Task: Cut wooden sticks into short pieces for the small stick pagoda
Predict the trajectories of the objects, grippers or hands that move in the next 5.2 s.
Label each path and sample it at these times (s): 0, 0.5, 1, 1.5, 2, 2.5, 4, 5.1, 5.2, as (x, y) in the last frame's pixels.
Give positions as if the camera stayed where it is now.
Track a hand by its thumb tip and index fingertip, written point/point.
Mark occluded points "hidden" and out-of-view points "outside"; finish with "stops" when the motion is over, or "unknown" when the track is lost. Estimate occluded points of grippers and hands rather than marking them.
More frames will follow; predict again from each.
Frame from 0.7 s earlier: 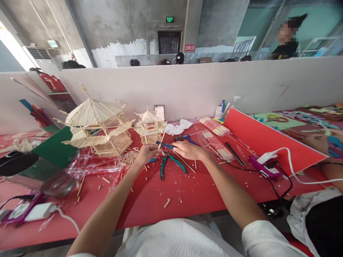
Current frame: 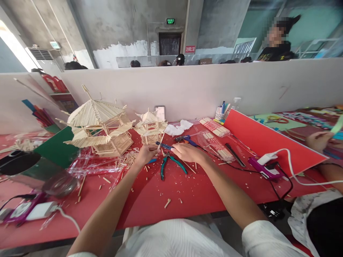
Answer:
dark blue cutting pliers: (167, 147) (171, 149) (169, 151) (166, 154) (166, 153) (166, 153) (169, 146) (189, 138) (189, 138)
thin wooden stick: (161, 141) (165, 146) (161, 149) (160, 146) (161, 144) (161, 144) (161, 144) (153, 153) (153, 153)
left hand: (163, 152)/(160, 152) (157, 153)/(154, 154) (159, 154)/(163, 146) (163, 157)/(167, 149) (163, 157)/(166, 148) (163, 156)/(165, 148) (157, 147)/(160, 138) (179, 162)/(177, 163) (177, 161)/(178, 162)
right hand: (172, 149)/(174, 154) (176, 152)/(179, 155) (174, 155)/(177, 155) (170, 157)/(174, 157) (170, 156)/(175, 157) (169, 155)/(175, 156) (174, 146)/(179, 157) (199, 136)/(182, 146) (199, 136)/(182, 146)

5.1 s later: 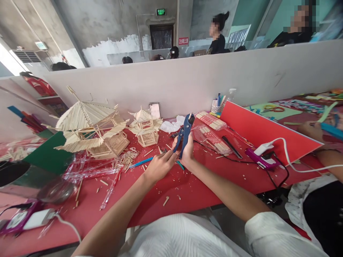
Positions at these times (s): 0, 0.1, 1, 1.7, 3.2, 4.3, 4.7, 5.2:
dark blue cutting pliers: (184, 134) (184, 134) hidden (163, 150) (177, 146) hidden hidden hidden
left hand: (175, 159)/(174, 160) (173, 158)/(174, 160) (167, 152)/(163, 151) (156, 153)/(160, 142) (144, 151)/(151, 146) (149, 155)/(159, 153) (147, 151)/(150, 147) (150, 152)/(150, 152)

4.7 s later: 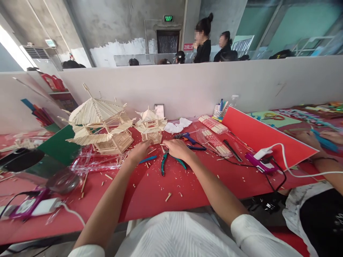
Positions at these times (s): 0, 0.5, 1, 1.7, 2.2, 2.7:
thin wooden stick: (152, 151) (155, 148) (159, 145) (160, 145) (161, 143) (160, 147)
left hand: (151, 149)/(154, 145) (153, 150)/(153, 150) (157, 147)/(158, 147) (160, 146)/(161, 142) (158, 146)/(161, 145) (157, 148)/(161, 147)
right hand: (170, 147)/(163, 145) (167, 145)/(162, 144) (162, 146)/(161, 145) (162, 145)/(161, 145) (163, 142)/(164, 143) (162, 147)/(163, 148)

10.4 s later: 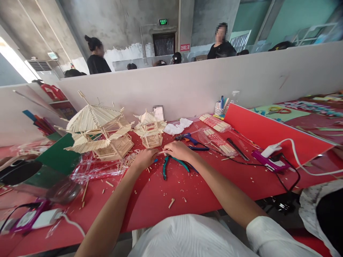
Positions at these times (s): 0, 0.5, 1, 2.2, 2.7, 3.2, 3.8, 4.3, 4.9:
short wooden stick piece: hidden hidden hidden (164, 151) (176, 144) (166, 148) stops
right hand: (165, 152)/(165, 153) (165, 151)/(164, 153) (165, 151)/(164, 153) (164, 148)/(163, 149) (169, 139)/(166, 138) (165, 142)/(164, 141) (163, 146)/(163, 143) (161, 146)/(163, 144) (163, 143)/(166, 143)

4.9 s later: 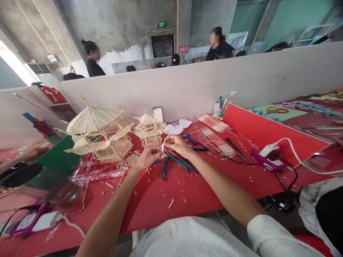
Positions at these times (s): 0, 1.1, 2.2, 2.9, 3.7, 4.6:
left hand: (165, 153)/(163, 155) (163, 149)/(163, 146) (159, 151)/(160, 151) (158, 151)/(161, 150) stops
right hand: (162, 144)/(165, 144) (162, 147)/(163, 149) (163, 151)/(162, 151) stops

